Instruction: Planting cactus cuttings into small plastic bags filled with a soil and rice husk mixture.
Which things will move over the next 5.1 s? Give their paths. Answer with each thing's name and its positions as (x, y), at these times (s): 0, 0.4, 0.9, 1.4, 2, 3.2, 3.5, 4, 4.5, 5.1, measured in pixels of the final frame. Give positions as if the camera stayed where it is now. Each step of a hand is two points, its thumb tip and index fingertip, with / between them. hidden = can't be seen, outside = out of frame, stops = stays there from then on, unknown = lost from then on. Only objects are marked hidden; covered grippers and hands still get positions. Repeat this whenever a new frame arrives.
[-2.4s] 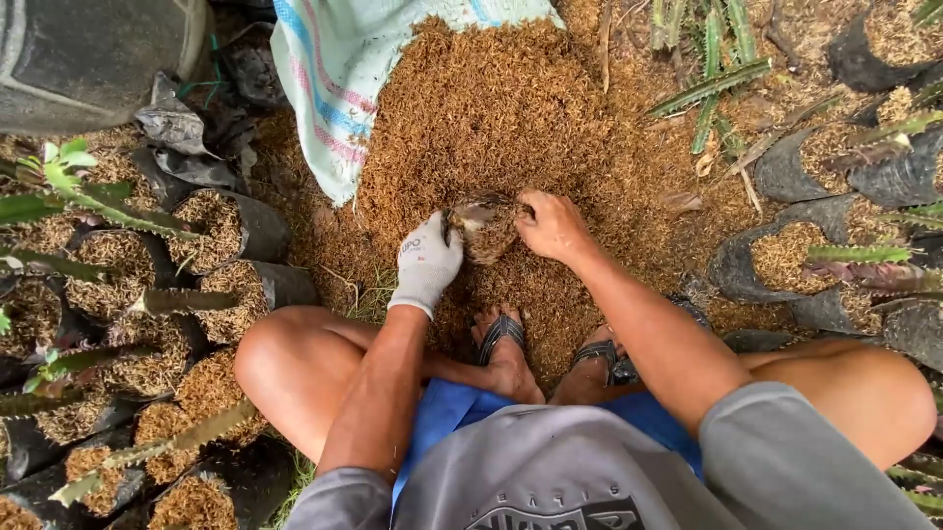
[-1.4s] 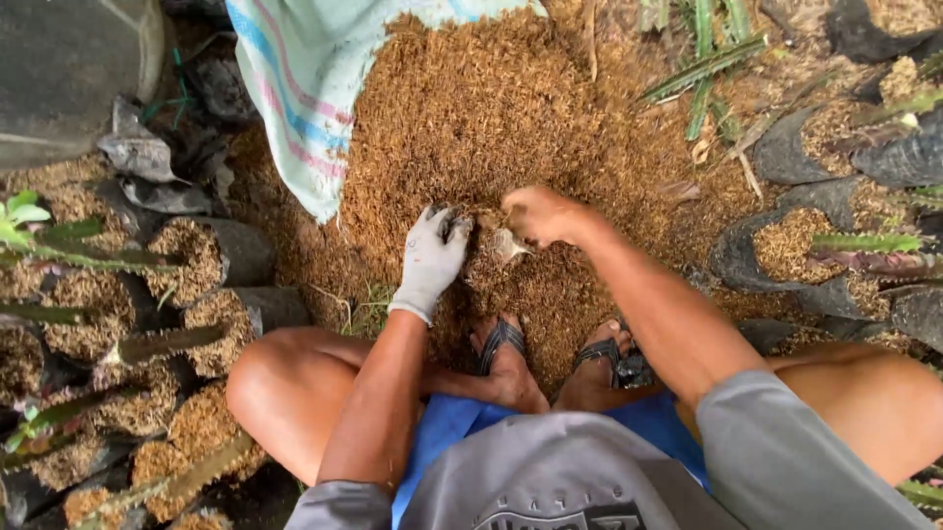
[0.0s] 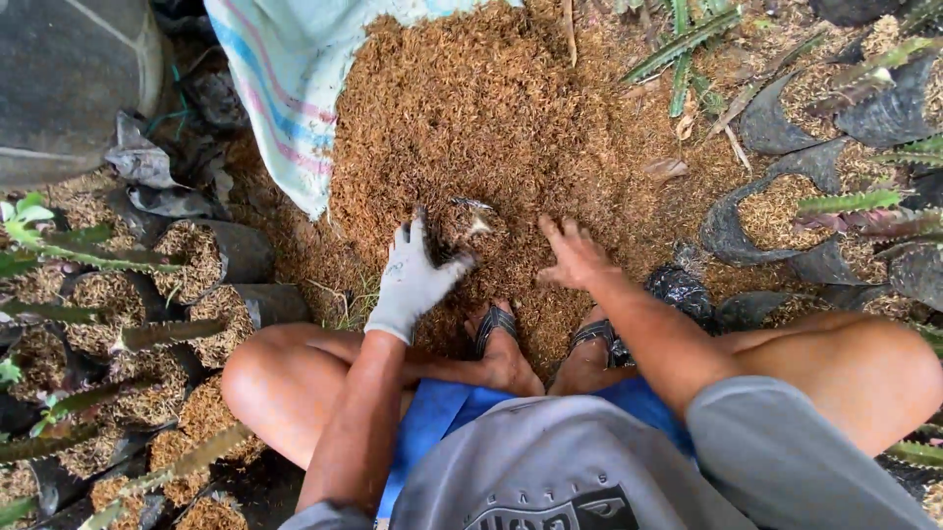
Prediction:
small black plastic bag of soil mix: (464, 230) (464, 228) (450, 247) (453, 240) (458, 237) (452, 217) (457, 218) (452, 221) (450, 241) (454, 236)
brownish-green spiny cactus cutting: (471, 224) (443, 219) (415, 278) (435, 274) (458, 274) (447, 240) (451, 243) (420, 258) (444, 220) (429, 220)
left hand: (472, 254)/(421, 214) (467, 217)/(450, 196) (438, 272)/(410, 245) (458, 280)/(438, 251) (479, 281)/(459, 243) (444, 225)/(427, 197) (446, 226)/(438, 192) (427, 235)/(401, 251) (429, 248)/(420, 260) (437, 237)/(426, 243)
right hand: (535, 275)/(543, 213) (518, 197)/(512, 164) (486, 232)/(472, 203) (484, 216)/(472, 195) (474, 199)/(462, 190) (481, 222)/(485, 197) (483, 233)/(489, 198) (472, 190)/(463, 183) (470, 219)/(472, 199) (556, 201)/(574, 183)

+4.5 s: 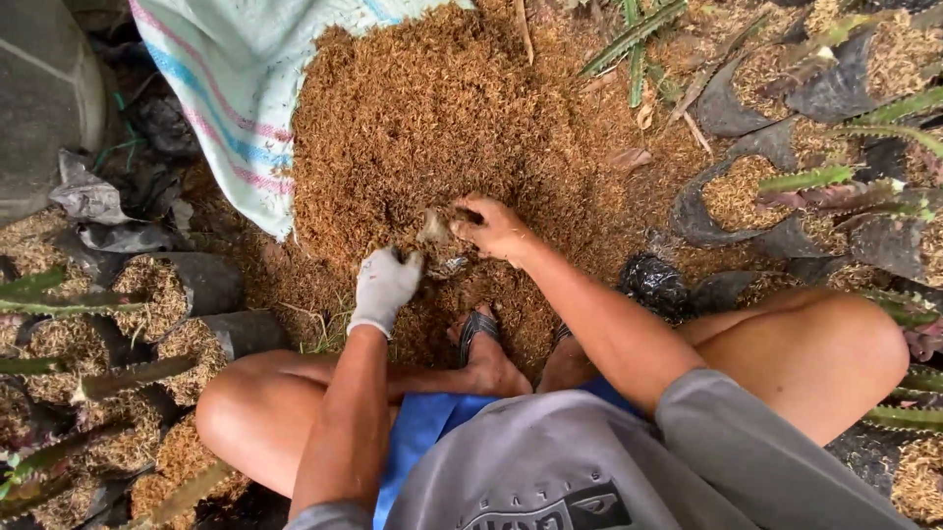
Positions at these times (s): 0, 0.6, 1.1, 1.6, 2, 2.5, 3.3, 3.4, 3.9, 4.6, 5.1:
small black plastic bag of soil mix: (441, 250) (444, 246) (444, 247) (442, 233) (440, 237) (455, 244) (437, 240) (445, 239) (445, 245) (459, 246) (466, 242)
brownish-green spiny cactus cutting: (433, 230) (419, 230) (429, 221) (421, 227) (446, 261) (451, 250) (409, 248) (430, 248) (445, 266) (483, 264) (499, 256)
left hand: (420, 259)/(413, 271) (427, 248)/(418, 253) (446, 253)/(409, 213) (433, 251)/(423, 221) (442, 256)/(445, 238) (443, 257)/(445, 233) (436, 257)/(419, 240) (433, 259)/(410, 221) (424, 233)/(421, 219) (440, 239)/(435, 222) (442, 260)/(425, 236)
right hand: (459, 227)/(460, 207) (543, 204)/(560, 184) (502, 190)/(506, 166) (469, 222)/(459, 204) (455, 217)/(440, 206) (480, 257)/(482, 214) (496, 243)/(493, 215) (480, 203)/(486, 180) (446, 236)/(427, 217) (481, 240)/(454, 211) (503, 220)/(499, 200)

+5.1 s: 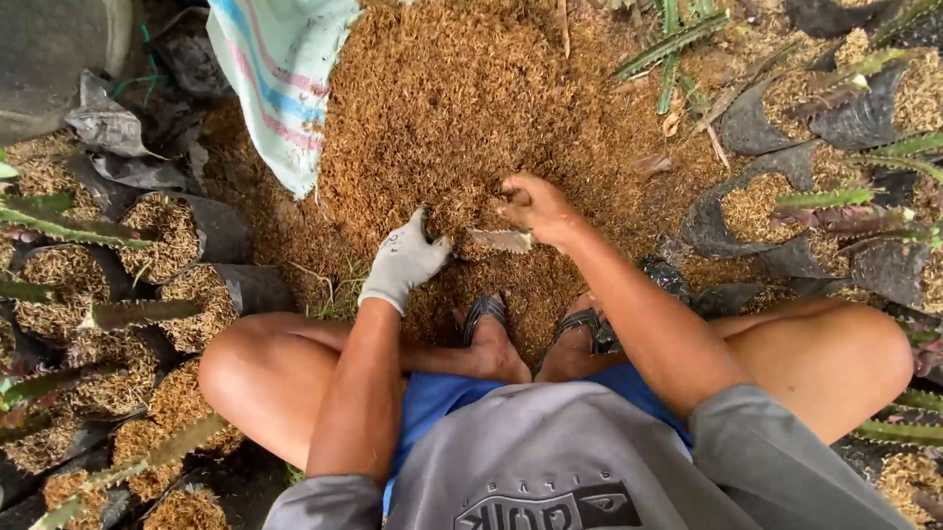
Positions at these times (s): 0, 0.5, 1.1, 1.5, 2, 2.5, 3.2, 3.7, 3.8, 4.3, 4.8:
brownish-green spiny cactus cutting: (500, 240) (482, 210) (500, 235) (493, 232) (472, 195) (490, 219) (467, 177) (507, 190) (494, 197) (418, 176) (395, 180)
left hand: (444, 239)/(426, 214) (431, 238)/(405, 215) (430, 236)/(427, 238) (438, 242)/(432, 247) (430, 214)/(422, 220) (450, 223)/(426, 202) (443, 204)/(431, 186) (466, 216)/(437, 185) (436, 201)/(397, 177) (450, 202)/(428, 180) (431, 214)/(433, 202)
right hand: (508, 202)/(504, 183) (477, 185)/(473, 177) (489, 189)/(484, 172) (492, 205)/(491, 195) (501, 212)/(489, 197) (500, 223)/(491, 202) (506, 195)/(500, 190) (510, 179)/(509, 172) (535, 189)/(535, 168) (526, 198)/(522, 175) (500, 221)/(504, 190)

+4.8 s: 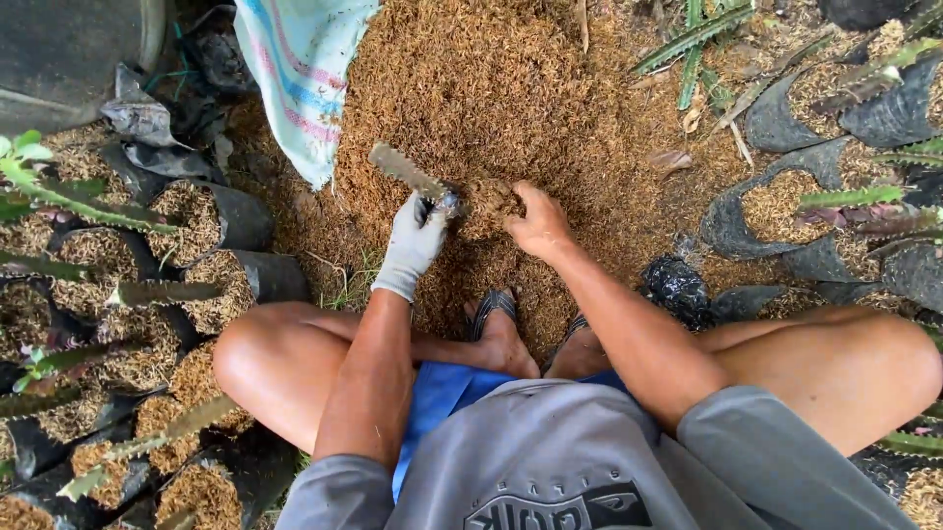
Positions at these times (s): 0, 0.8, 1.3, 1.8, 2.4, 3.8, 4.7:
brownish-green spiny cactus cutting: (410, 174) (457, 173) (477, 182) (485, 194) (463, 167) (490, 148) (471, 171)
left hand: (443, 209)/(446, 198) (461, 217)/(454, 185) (480, 223)/(465, 190) (469, 204)/(443, 187) (455, 215)/(446, 206) (443, 189)/(439, 179) (455, 193)/(453, 185)
right hand: (512, 220)/(518, 189) (508, 192)/(512, 174) (494, 220)/(507, 181) (512, 192)/(508, 174) (506, 207)/(514, 188) (506, 191)/(497, 161) (488, 187)/(505, 180)

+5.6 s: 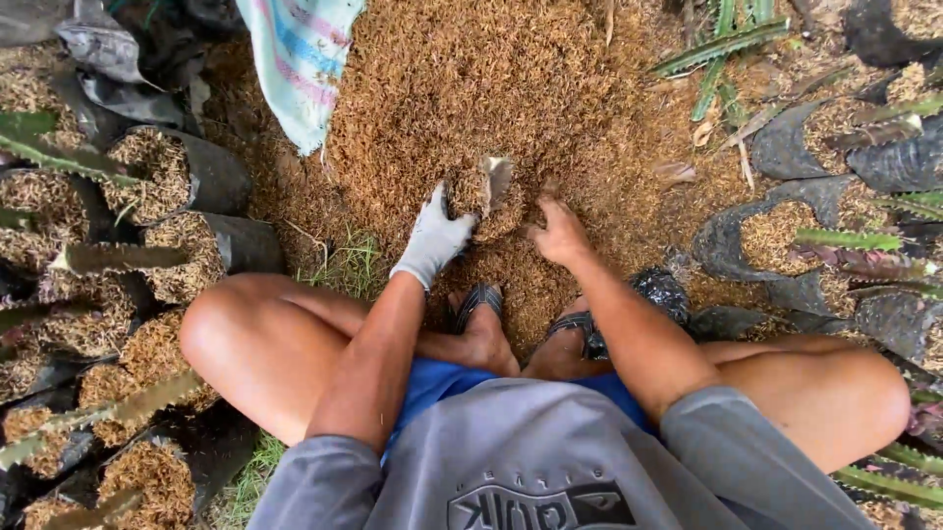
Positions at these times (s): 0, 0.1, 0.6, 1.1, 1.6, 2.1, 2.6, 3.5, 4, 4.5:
small black plastic bag of soil mix: (488, 206) (482, 203) (483, 207) (485, 202) (478, 203) (482, 205) (486, 204) (487, 136) (466, 190) (487, 215)
brownish-green spiny cactus cutting: (495, 183) (495, 183) (496, 187) (499, 174) (519, 152) (508, 184) (511, 179) outside (489, 165) (525, 198)
left hand: (472, 217)/(442, 184) (467, 217)/(442, 181) (447, 199)/(444, 183) (452, 190)/(429, 180) (458, 195)/(428, 185) (466, 216)/(432, 177) (465, 184)/(460, 169) (420, 118)/(464, 90) (412, 153)/(432, 160) (455, 200)/(433, 195)
right hand: (536, 228)/(542, 204) (552, 212)/(541, 194) (503, 175)/(489, 152) (523, 162)/(523, 151) (504, 176)/(504, 181) (519, 216)/(509, 194) (474, 186)/(480, 166) (652, 62)/(537, 52) (510, 166)/(505, 168) (511, 214)/(518, 213)

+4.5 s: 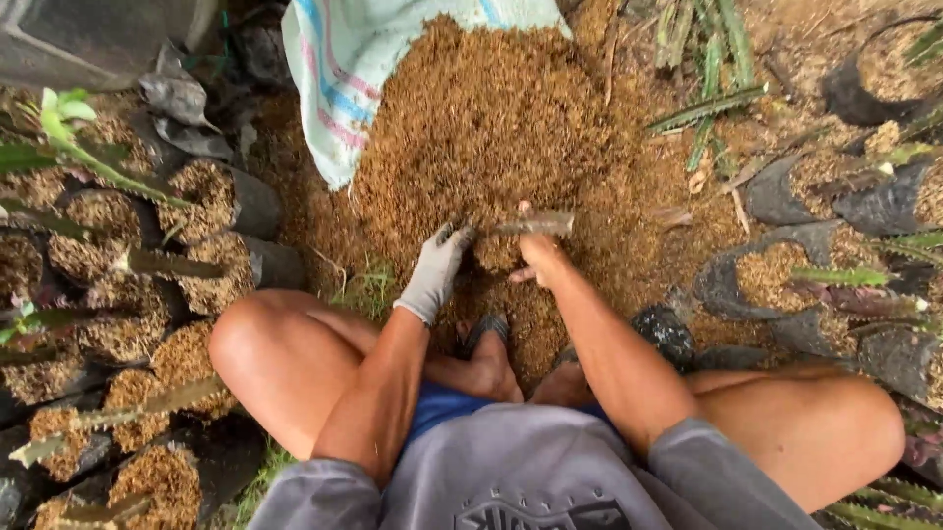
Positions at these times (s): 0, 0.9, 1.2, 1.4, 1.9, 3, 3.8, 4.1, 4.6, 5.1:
small black plastic bag of soil mix: (497, 241) (495, 233) (503, 241) (502, 237) (506, 243) (498, 230) (494, 234) (492, 236) (491, 218) (576, 109)
brownish-green spiny cactus cutting: (532, 225) (517, 196) (536, 231) (538, 245) (546, 231) (525, 244) (525, 245) (532, 236) (510, 190) outside
left hand: (465, 227)/(446, 223) (478, 206)/(477, 219) (477, 208)/(469, 200) (478, 213)/(473, 200) (494, 234)/(470, 204) (471, 213)/(471, 194) (483, 248)/(450, 220) (477, 241)/(464, 225) (452, 194)/(471, 196) (506, 89)/(549, 84)
right hand: (519, 240)/(526, 240) (515, 216)/(515, 197) (509, 208)/(502, 185) (507, 213)/(496, 194) (566, 206)/(565, 201) (516, 212)/(491, 186) (517, 218)/(520, 202) (518, 228)/(513, 221) (527, 225)/(543, 178) (708, 72)/(656, 38)

